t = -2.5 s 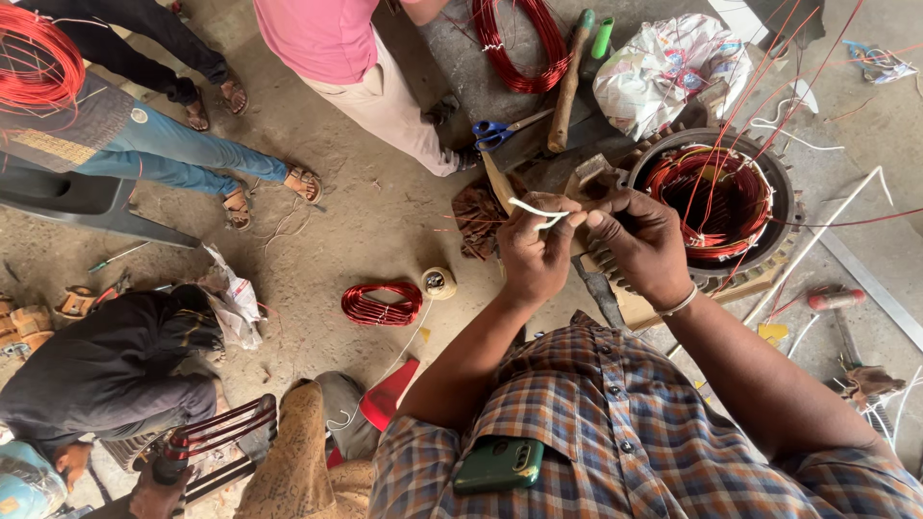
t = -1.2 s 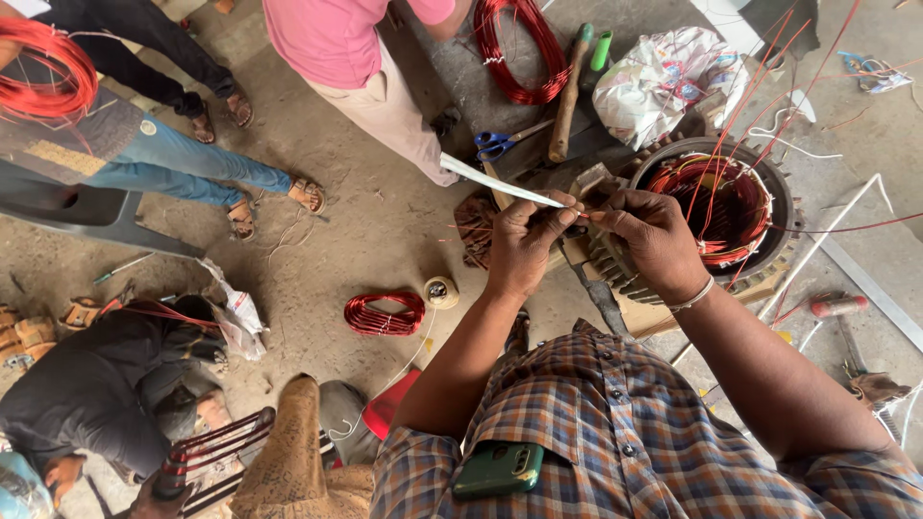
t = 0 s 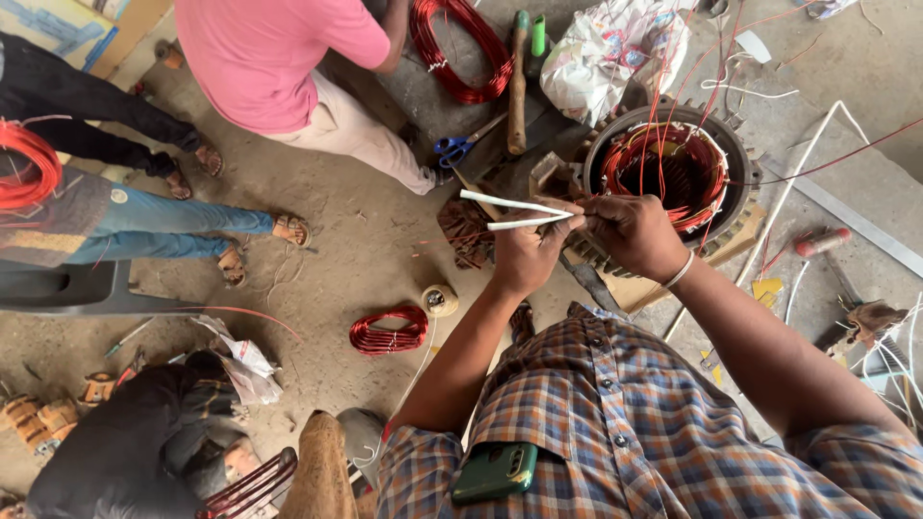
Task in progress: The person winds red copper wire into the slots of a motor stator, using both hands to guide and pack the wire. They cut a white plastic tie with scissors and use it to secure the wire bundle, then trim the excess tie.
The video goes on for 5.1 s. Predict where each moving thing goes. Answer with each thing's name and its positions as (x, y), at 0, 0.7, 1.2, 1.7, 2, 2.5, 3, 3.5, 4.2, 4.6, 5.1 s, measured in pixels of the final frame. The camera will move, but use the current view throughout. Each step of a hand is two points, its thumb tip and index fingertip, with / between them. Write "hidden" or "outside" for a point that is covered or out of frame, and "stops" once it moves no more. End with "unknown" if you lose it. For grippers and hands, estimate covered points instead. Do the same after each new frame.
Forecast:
white insulating sleeve: (515, 203) (555, 213) (614, 240) (621, 256) (620, 257) (613, 238) (629, 221) stops
white insulating sleeve: (528, 222) (586, 238) (613, 265) (640, 274) (640, 278) (626, 266) (479, 229) (856, 1) outside outside outside
red copper lead wires: (588, 216) (517, 209) (625, 279) (626, 296) (618, 289) (592, 286) (605, 269) stops
left hand: (580, 219)/(579, 212) (589, 212)/(593, 201) (588, 249)/(607, 232) (607, 245)/(623, 226) (604, 241)/(622, 225) (593, 219)/(606, 207) (511, 206)/(511, 192) (827, 74)/(832, 57) outside/(810, 21) (816, 28)/(808, 29) (810, 27)/(796, 32)
right hand: (587, 225)/(587, 209) (594, 223)/(588, 178) (628, 311)/(618, 297) (629, 348)/(627, 320) (613, 340)/(607, 315) outside (740, 209)/(764, 168) (844, 81)/(843, 60) (795, 70)/(772, 84) (788, 72)/(765, 84) (776, 92)/(784, 72)

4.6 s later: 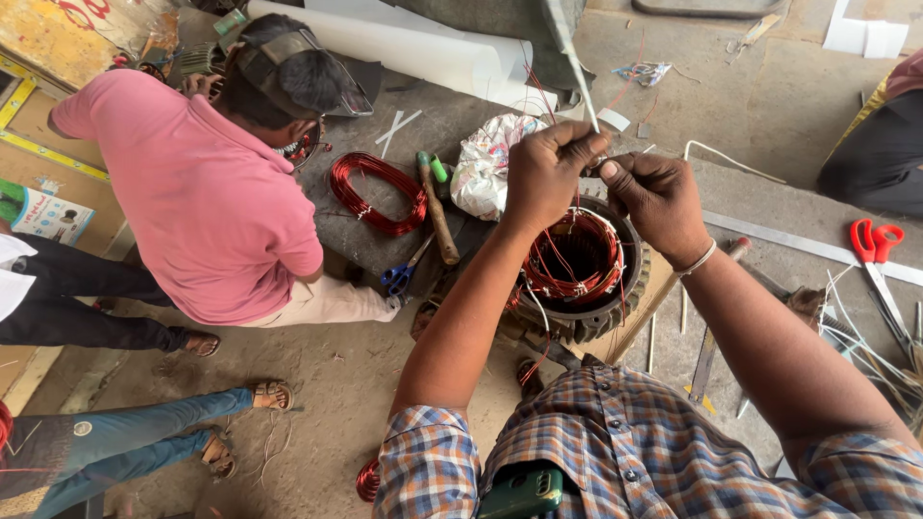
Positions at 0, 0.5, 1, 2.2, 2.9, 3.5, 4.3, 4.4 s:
white insulating sleeve: (577, 69) (574, 78) (573, 88) (660, 195) (620, 224) (621, 226) (633, 222) (633, 222)
left hand: (607, 139)/(605, 138) (603, 138)/(600, 140) (610, 145)/(604, 150) (635, 232)/(633, 221) (611, 244)/(614, 229) (607, 244)/(616, 240) (546, 326)/(560, 319) (559, 317)/(567, 313)
right hand: (607, 168)/(599, 177) (609, 181)/(608, 165) (608, 176)/(605, 171) (618, 249)/(626, 222) (788, 427)/(762, 412) outside (698, 348)/(728, 333) (702, 345)/(734, 331)

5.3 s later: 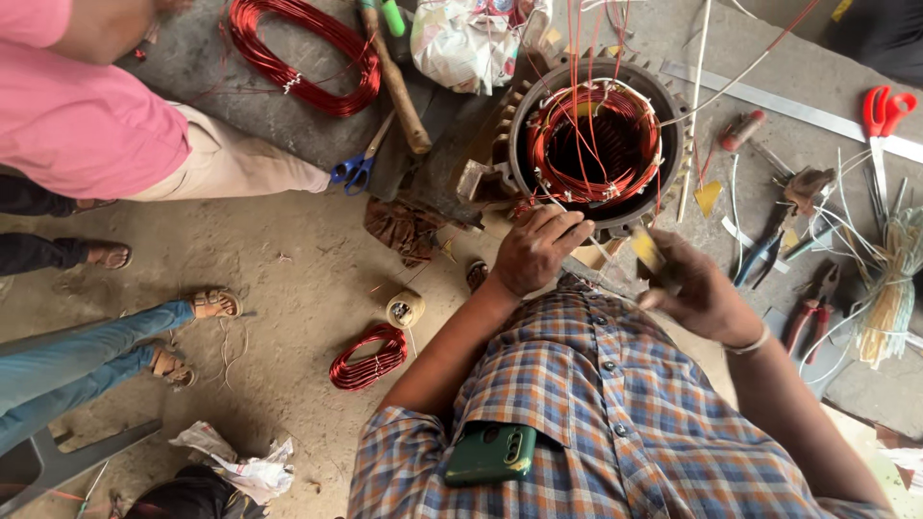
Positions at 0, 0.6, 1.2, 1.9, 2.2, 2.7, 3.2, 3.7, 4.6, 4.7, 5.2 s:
metal scraper blade with yellow tape: (656, 262) (678, 253) (637, 262) (656, 269) (651, 280) (650, 296) (667, 299) (667, 326) (712, 259) (754, 228) (688, 236)
red copper lead wires: (603, 251) (655, 263) (627, 261) (630, 262) (627, 265) (620, 261) (648, 244) (642, 245) (656, 279) stops
left hand: (576, 233)/(595, 216) (599, 239)/(618, 224) (601, 237)/(611, 227) (600, 240)/(607, 232) (601, 243)/(606, 234) (599, 239)/(607, 235) (609, 238)/(613, 233) (604, 240)/(618, 229) (625, 253)/(619, 240) (624, 250)/(621, 240) (611, 243)/(615, 239)
right hand: (643, 298)/(642, 260) (664, 251)/(662, 224) (613, 260)/(619, 239) (617, 279)/(629, 255) (620, 285)/(624, 269) (637, 288)/(631, 277) (637, 276)/(638, 238) (657, 260)/(651, 241) (662, 255)/(661, 252) (652, 254)/(655, 249) (637, 253)/(645, 252)

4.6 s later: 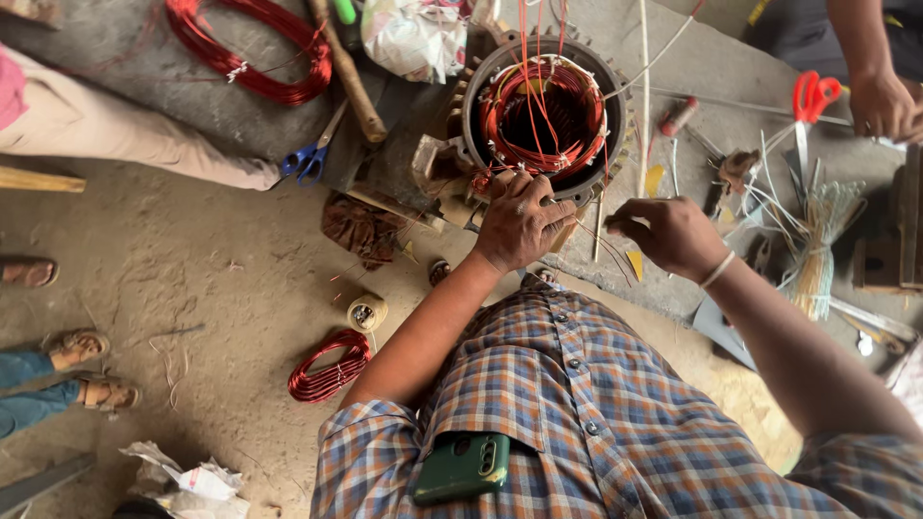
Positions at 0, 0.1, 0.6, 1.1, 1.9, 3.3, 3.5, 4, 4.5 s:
metal scraper blade with yellow tape: (656, 223) (691, 188) (631, 199) (652, 223) (643, 242) (650, 289) (635, 288) (689, 178) (677, 203)
red copper lead wires: (606, 245) (607, 249) (604, 246) (585, 234) (587, 219) (624, 206) (621, 201) (617, 230) (596, 229)
right hand: (611, 226)/(610, 224) (601, 224)/(604, 220) (587, 225)/(595, 223) (592, 241)/(607, 234) (607, 242)/(608, 223) (631, 212)/(619, 199) (627, 216)/(616, 201) (609, 212)/(610, 207) (608, 226)/(625, 223)

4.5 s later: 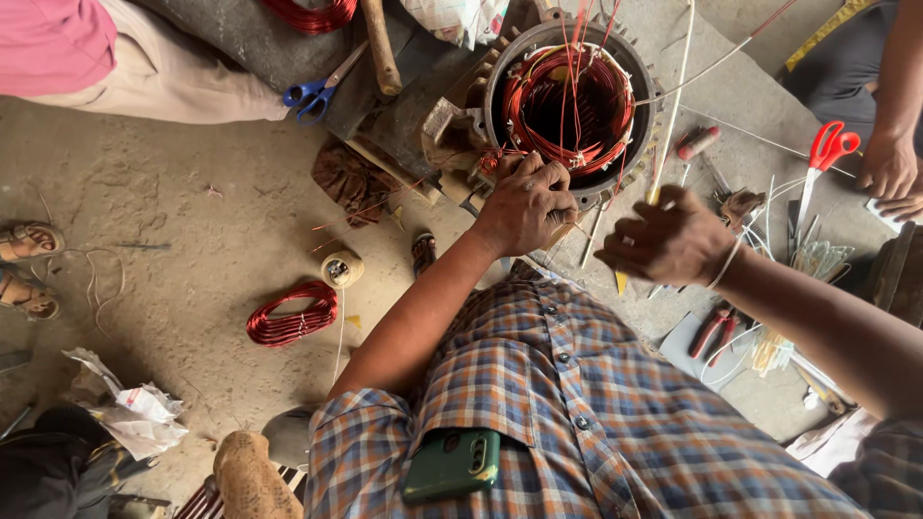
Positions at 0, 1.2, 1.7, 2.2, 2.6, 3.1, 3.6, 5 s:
metal scraper blade with yellow tape: (678, 231) (669, 234) (653, 276) (608, 305) (616, 317) (653, 303) (614, 265) (629, 332)
red copper lead wires: (591, 238) (582, 245) (606, 235) (625, 223) (611, 214) (600, 238) (587, 224) (609, 224)
right hand: (604, 237)/(621, 238) (583, 256)/(609, 260) (626, 267)/(630, 246) (598, 241)/(587, 219) (615, 238)/(607, 222) (628, 259)/(628, 231) (575, 252)/(574, 220) (631, 249)/(627, 230)

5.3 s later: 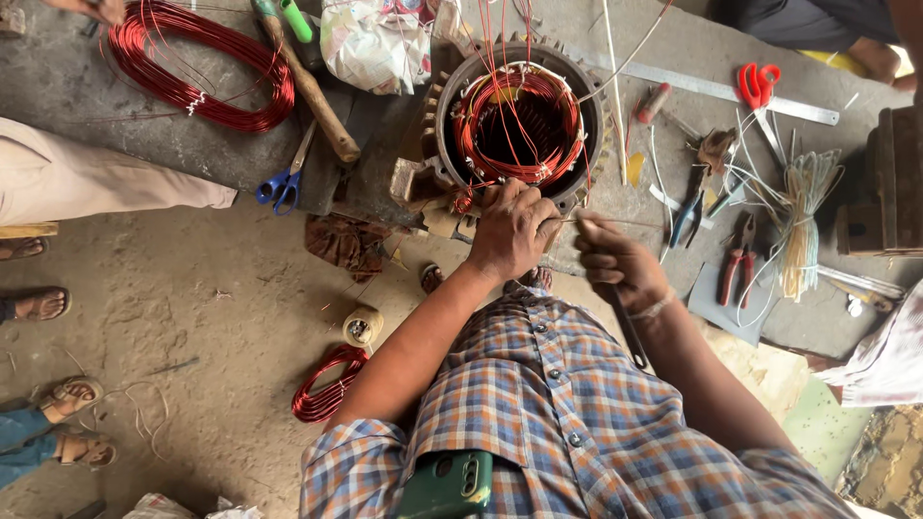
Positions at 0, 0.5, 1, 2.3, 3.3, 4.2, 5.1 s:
metal scraper blade with yellow tape: (616, 303) (664, 302) (645, 216) (696, 227) (631, 295) (616, 250) (645, 247)
red copper lead wires: (609, 221) (605, 234) (602, 248) hidden hidden (575, 238) (592, 225)
left hand: (561, 223)/(553, 216) (558, 229)/(552, 222) (552, 230)/(545, 220) (550, 240)/(553, 232) (559, 221)/(549, 216) (547, 237)/(546, 232) (550, 220)/(552, 217)
right hand: (601, 228)/(590, 217) (632, 251)/(616, 230) (578, 241)/(597, 222) (619, 255)/(627, 236) (599, 219)/(588, 209) (585, 259)/(582, 228) (615, 250)/(606, 228)

